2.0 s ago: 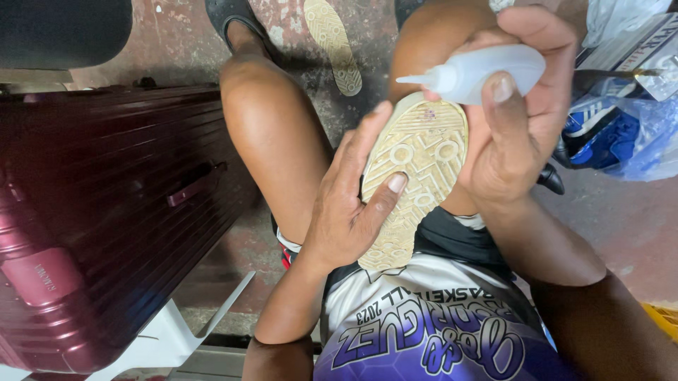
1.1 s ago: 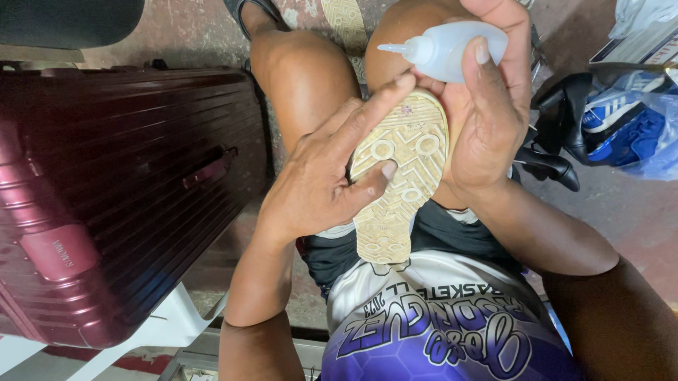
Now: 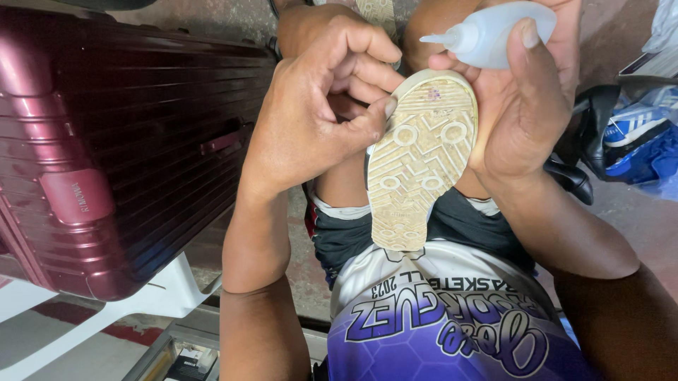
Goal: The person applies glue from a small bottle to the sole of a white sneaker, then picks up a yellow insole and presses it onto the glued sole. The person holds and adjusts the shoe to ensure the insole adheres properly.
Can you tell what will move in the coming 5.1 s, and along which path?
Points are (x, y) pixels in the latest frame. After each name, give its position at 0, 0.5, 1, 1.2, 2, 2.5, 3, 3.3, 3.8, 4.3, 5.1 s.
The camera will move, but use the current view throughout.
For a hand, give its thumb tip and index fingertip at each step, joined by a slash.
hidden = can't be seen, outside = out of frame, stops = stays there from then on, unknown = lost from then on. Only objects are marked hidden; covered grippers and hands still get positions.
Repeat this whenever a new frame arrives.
white sneaker with black stripe: (415, 159) (419, 161) (423, 160) (407, 158) (352, 147) (337, 152) (335, 151) (337, 149) (338, 148) (340, 145) (342, 141)
small translucent glue bottle: (498, 35) (506, 38) (498, 31) (528, 24) (474, 146) (413, 138) (393, 137) (395, 136) (386, 136) (398, 138) (408, 135)
left hand: (388, 102)/(388, 59) (385, 103)/(409, 55) (418, 130)/(442, 61) (420, 138)/(416, 60) (331, 161)/(296, 117) (324, 157)/(285, 116) (327, 154)/(290, 113) (326, 152)/(287, 112) (327, 150)/(289, 110) (326, 146)/(289, 106) unknown
right hand: (529, 28)/outside (539, 26)/(522, 18) (535, 21)/outside (553, 33)/outside (434, 141)/(488, 90) (393, 146)/(435, 103) (376, 146)/(408, 98) (381, 146)/(408, 100) (375, 143)/(397, 100) (384, 147)/(396, 105) (393, 145)/(405, 111)

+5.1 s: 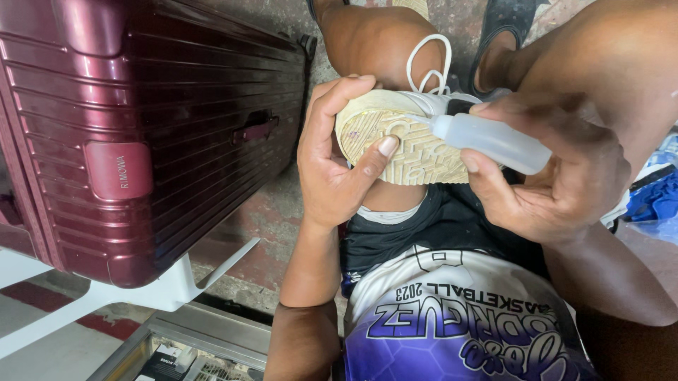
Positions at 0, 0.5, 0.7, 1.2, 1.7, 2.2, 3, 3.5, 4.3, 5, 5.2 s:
white sneaker with black stripe: (416, 140) (417, 138) (428, 141) (447, 170) (450, 173) (443, 171) (449, 167) (450, 165) (438, 181) (444, 182) (446, 183)
small translucent glue bottle: (489, 142) (501, 143) (555, 113) (507, 85) (504, 89) (505, 96) (541, 126) (545, 125) (575, 171) stops
right hand: (466, 151)/(496, 118) (479, 151)/(515, 118) (533, 133)/(601, 88) (502, 97)/(513, 50) (485, 116)/(496, 70) (518, 105)/(509, 67) (493, 132)/(550, 87) (494, 125)/(548, 88) (541, 177)/(619, 151) (549, 171)/(624, 147) (547, 173)/(625, 150)

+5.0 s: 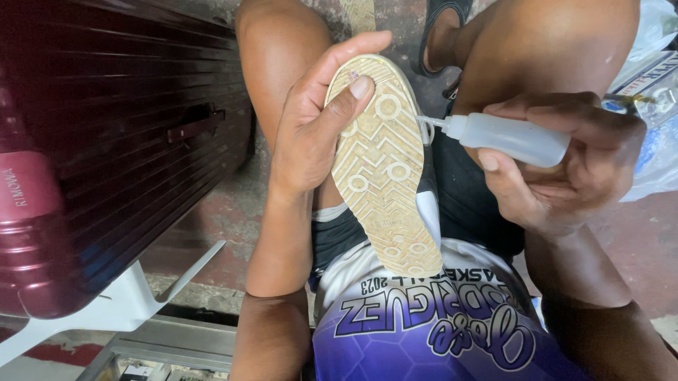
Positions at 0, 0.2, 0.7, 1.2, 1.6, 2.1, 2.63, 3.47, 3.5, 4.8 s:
white sneaker with black stripe: (387, 164) (388, 165) (390, 166) (392, 166) (392, 164) (399, 166) (399, 166) (413, 168) (414, 168) (430, 190)
small translucent glue bottle: (506, 138) (509, 139) (516, 148) (508, 147) (508, 148) (502, 75) (465, 82) (475, 75) (475, 74) (518, 72)
left hand: (367, 88)/(377, 48) (368, 91)/(379, 51) (373, 90)/(381, 49) (374, 91)/(383, 48) (373, 90)/(381, 49) (387, 88)/(400, 49) (389, 88)/(407, 49) (413, 101)/(424, 50) (414, 101)/(425, 50) (440, 155)/(458, 88)
right hand: (488, 143)/(554, 110) (487, 145)/(554, 114) (484, 152)/(531, 125) (481, 146)/(520, 123) (487, 153)/(526, 123) (460, 93)/(515, 44) (433, 113)/(457, 51) (454, 99)/(463, 59) (455, 98)/(464, 60) (493, 105)/(487, 74)

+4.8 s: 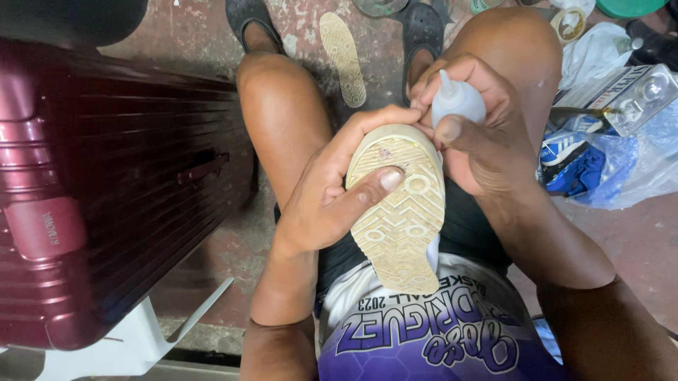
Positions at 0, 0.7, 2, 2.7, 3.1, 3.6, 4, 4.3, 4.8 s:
white sneaker with black stripe: (398, 206) (403, 206) (416, 202) (426, 201) (428, 202) (422, 202) (411, 194) (386, 177) (320, 143)
small translucent glue bottle: (457, 103) (450, 102) (476, 56) (477, 77) (469, 80) (461, 72) (472, 51) (476, 44) (495, 54)
left hand: (402, 175)/(410, 119) (419, 179)/(399, 122) (416, 174)/(408, 113) (419, 156)/(418, 106) (423, 157)/(420, 105) (417, 156)/(417, 99) (404, 150)/(403, 94) (365, 134)/(363, 94) (188, 110)/(208, 21)
right hand: (439, 131)/(435, 105) (426, 136)/(429, 121) (441, 97)/(446, 84) (435, 116)/(443, 87) (427, 120)/(444, 84) (425, 105)/(440, 75) (425, 91)/(436, 72) (434, 75)/(433, 53) (459, 85)/(463, 83)

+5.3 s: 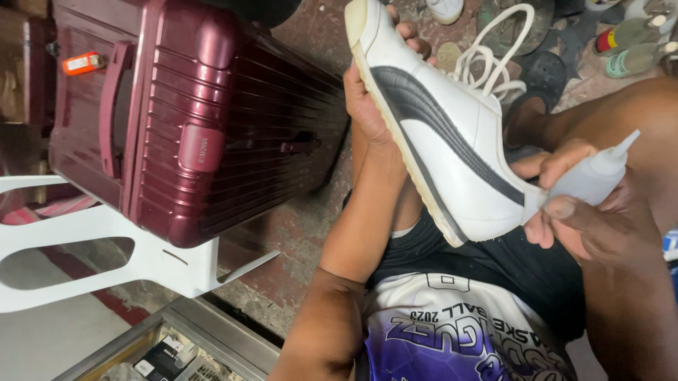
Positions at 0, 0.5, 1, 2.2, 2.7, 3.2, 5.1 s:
white sneaker with black stripe: (440, 132) (539, 124) (539, 115) (544, 117) (512, 100) (471, 83) (458, 58)
small translucent glue bottle: (588, 180) outside outside hidden hidden hidden hidden
left hand: (358, 57)/(390, 15) (409, 71)/(446, 63) (471, 91)/(521, 96) (503, 148)/(550, 149) (503, 157)/(530, 122) (501, 146)/(483, 96) (473, 111)/(464, 87)
right hand: (559, 198)/(547, 181) outside (634, 121)/(638, 120) (617, 97)/(626, 117) (634, 93)/(636, 111) unknown

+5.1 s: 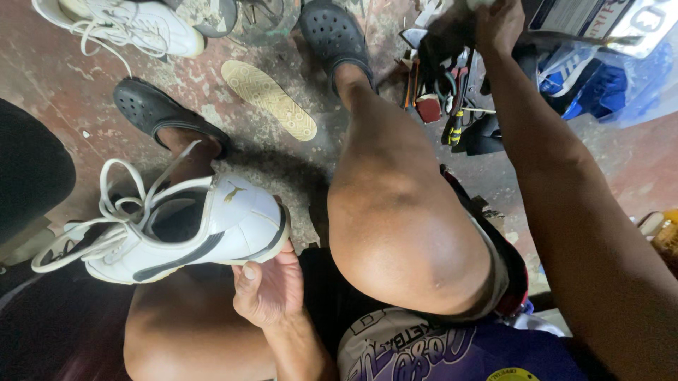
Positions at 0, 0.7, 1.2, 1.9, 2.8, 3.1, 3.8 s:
white sneaker with black stripe: (191, 228) (194, 235) (229, 226) (231, 240) (239, 232) (268, 227) (285, 230)
left hand: (250, 267)/(233, 213) (278, 264)/(250, 221) (302, 267)/(262, 209) (312, 273)/(261, 208) (299, 257)/(273, 199) (280, 251)/(311, 210) (262, 247)/(327, 210)
right hand: outside (461, 87)/(458, 92) (360, 270)/(330, 236) (326, 254)/(291, 233) (311, 257)/(291, 226) (326, 266)/(279, 223) (300, 268)/(273, 233)

